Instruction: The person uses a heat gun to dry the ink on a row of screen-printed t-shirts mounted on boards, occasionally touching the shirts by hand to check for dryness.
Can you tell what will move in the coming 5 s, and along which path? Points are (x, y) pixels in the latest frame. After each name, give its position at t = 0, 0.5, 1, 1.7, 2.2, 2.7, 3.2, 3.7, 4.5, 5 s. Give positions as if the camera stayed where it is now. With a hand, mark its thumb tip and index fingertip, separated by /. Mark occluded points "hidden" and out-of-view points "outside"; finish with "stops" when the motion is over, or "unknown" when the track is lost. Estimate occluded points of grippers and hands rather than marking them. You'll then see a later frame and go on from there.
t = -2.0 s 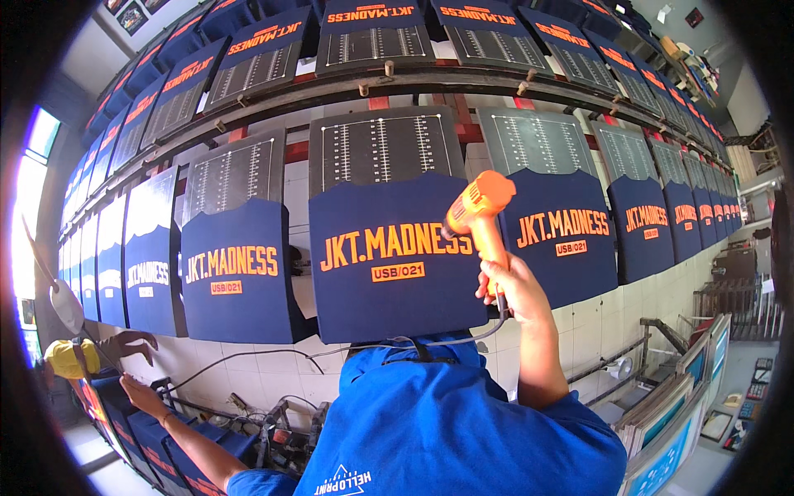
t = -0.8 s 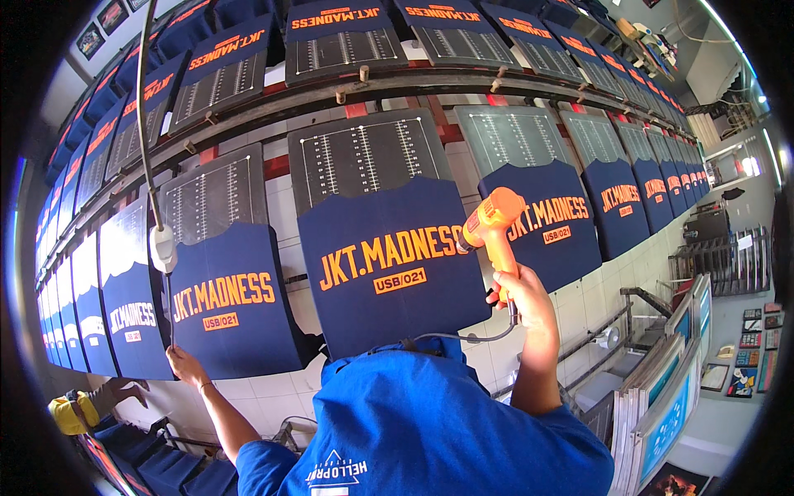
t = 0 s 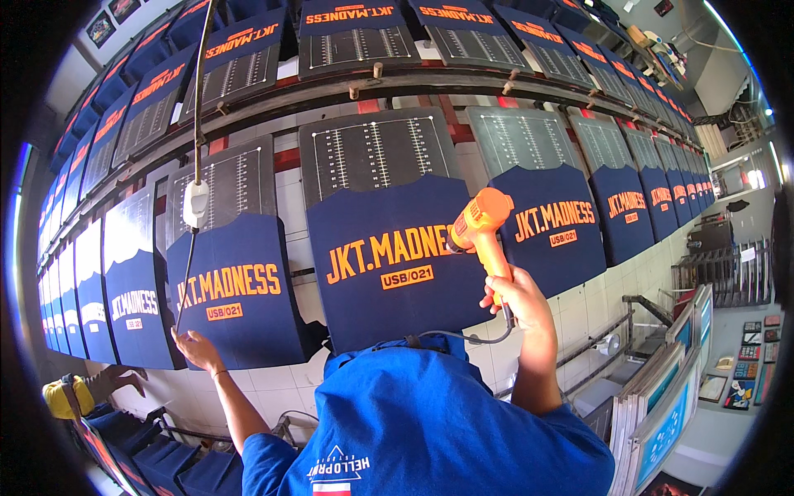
orange heat gun: (483, 223) (475, 205) (461, 206) (458, 235) (442, 204) (458, 225) (429, 207) (431, 215) (413, 219) (409, 241)
left hand: (189, 331)/(174, 327) (333, 312)/(315, 294) (329, 296)/(318, 285) (327, 295)/(332, 294) (326, 292)/(337, 296) (327, 294)/(342, 298) (328, 294)/(342, 298) (327, 294)/(336, 298) (336, 295)/(335, 297) (337, 294)/(339, 299)
right hand: (487, 278)/(486, 278) (477, 258)/(475, 258) (469, 264)/(467, 262) (466, 293)/(465, 289) (451, 263)/(450, 261) (468, 283)/(464, 279) (440, 266)/(438, 260) (442, 276)/(442, 272) (424, 279)/(424, 276) (420, 302)/(422, 298)

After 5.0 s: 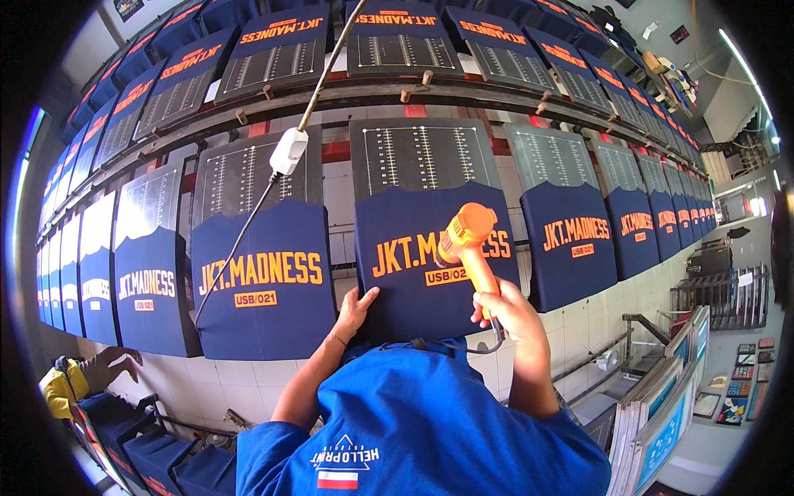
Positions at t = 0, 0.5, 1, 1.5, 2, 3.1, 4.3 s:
orange heat gun: (468, 238) (457, 213) (443, 215) (440, 243) (423, 228) (401, 244) (390, 217)
right hand: (477, 294)/(474, 292) (463, 270)/(462, 266) (454, 271)/(453, 268) (456, 303)/(453, 297) (438, 290)/(437, 283) (427, 304)/(430, 298) (407, 280)/(408, 272)

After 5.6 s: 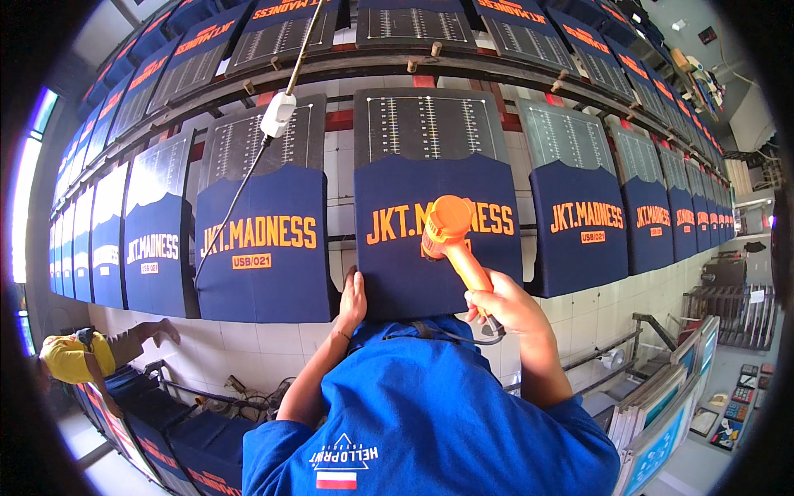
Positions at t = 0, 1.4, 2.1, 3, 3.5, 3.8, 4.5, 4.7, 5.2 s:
orange heat gun: (448, 231) (507, 237) (372, 230) (278, 205) (295, 206) (289, 202) (299, 233) (283, 228) (276, 210)
power cord with white socket: (278, 114) (278, 114) (133, 220) (68, 236) (91, 215) (99, 192) (92, 189) stops
left hand: (358, 273)/(355, 267) (365, 244)/(346, 218) (147, 302)/(148, 303) (111, 286)/(115, 289) (121, 270)/(121, 271) (126, 271)/(124, 268) (143, 293)/(139, 303) (144, 296)/(142, 310) (144, 299)/(157, 290)
right hand: (466, 293)/(464, 283) (507, 298)/(505, 291) (386, 300)/(386, 281) (271, 262)/(285, 261) (279, 261)/(289, 263) (275, 258)/(287, 257) (284, 289)/(295, 288) (273, 287)/(284, 286) (266, 265)/(278, 267)

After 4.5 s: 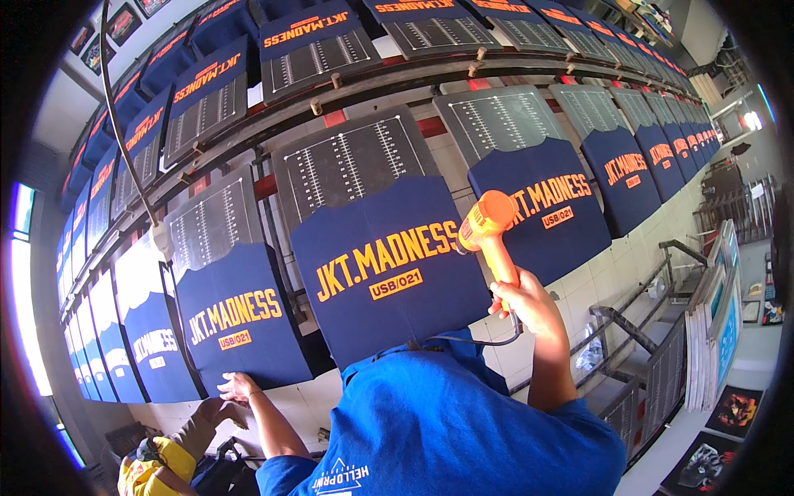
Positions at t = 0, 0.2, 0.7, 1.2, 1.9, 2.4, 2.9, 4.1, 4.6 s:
orange heat gun: (488, 227) (472, 226) (458, 212) (447, 203) (440, 225) (432, 232) (420, 213) (388, 221) (405, 228)
left hand: (221, 375)/(217, 388) (222, 378)/(223, 395) (223, 382)/(233, 366) unknown
right hand: (493, 284)/(493, 282) (484, 285)/(484, 283) (469, 268)/(471, 268) (459, 256)/(459, 258) (460, 281)/(460, 277) (453, 289)/(454, 283) (440, 268)/(441, 263) (411, 279)/(415, 276) (420, 284)/(423, 282)

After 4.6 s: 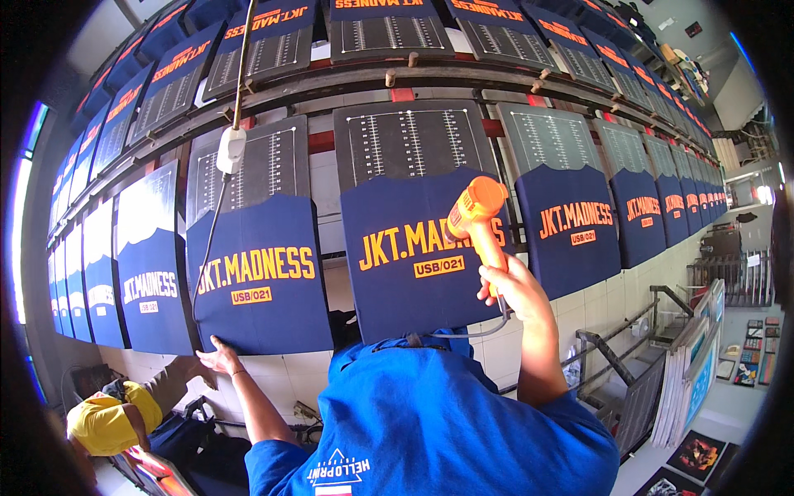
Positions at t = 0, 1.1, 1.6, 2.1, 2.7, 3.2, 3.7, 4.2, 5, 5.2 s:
orange heat gun: (478, 213) (451, 223) (440, 214) (431, 218) (425, 231) (405, 238) (398, 208) (381, 221) (390, 239) (388, 242)
power cord with white socket: (231, 150) (215, 169) (231, 169) (229, 167) (227, 169) (224, 169) (226, 171) stops
left hand: (210, 337)/(196, 351) (193, 327)/(194, 331) (193, 320)/(196, 327) stops
right hand: (483, 267)/(481, 267) (460, 282)/(460, 278) (451, 274)/(451, 269) (447, 278)/(447, 274) (444, 292)/(444, 284) (429, 299)/(431, 294) (416, 270)/(420, 263) (405, 281)/(408, 275) (415, 302)/(418, 297) (414, 305)/(418, 300)

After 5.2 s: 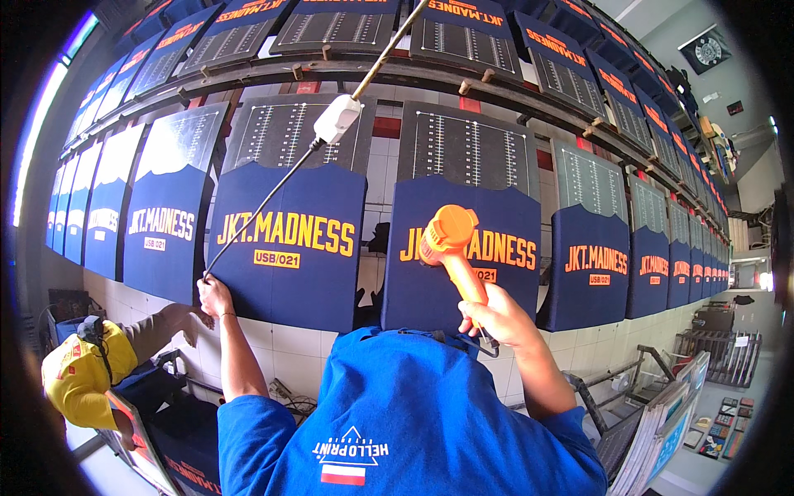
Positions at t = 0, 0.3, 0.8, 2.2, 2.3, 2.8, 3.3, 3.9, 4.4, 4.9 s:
orange heat gun: (448, 239) (422, 237) (432, 211) (486, 258) (485, 263) (498, 262) (517, 260) (527, 266) (532, 270) (399, 264)
power cord with white socket: (337, 119) (334, 118) (330, 112) (339, 116) (339, 118) (337, 114) (346, 118) (346, 118) (341, 124) (106, 215)
left hand: (206, 272)/(206, 281) (206, 273)/(205, 281) (206, 273)/(206, 281) (207, 269)/(199, 277) (207, 269)/(199, 277) (209, 270)/(199, 277) (213, 273)/(193, 274) (211, 270)/(191, 272) (215, 270)/(199, 267) (152, 303)/(154, 307)
right hand: (461, 305)/(461, 301) (440, 304)/(441, 298) (444, 274)/(444, 268) (491, 321)/(487, 316) (493, 321)/(489, 315) (499, 321)/(496, 315) (510, 320)/(508, 314) (523, 320)/(519, 315) (529, 324)/(526, 320) (424, 331)/(420, 310)

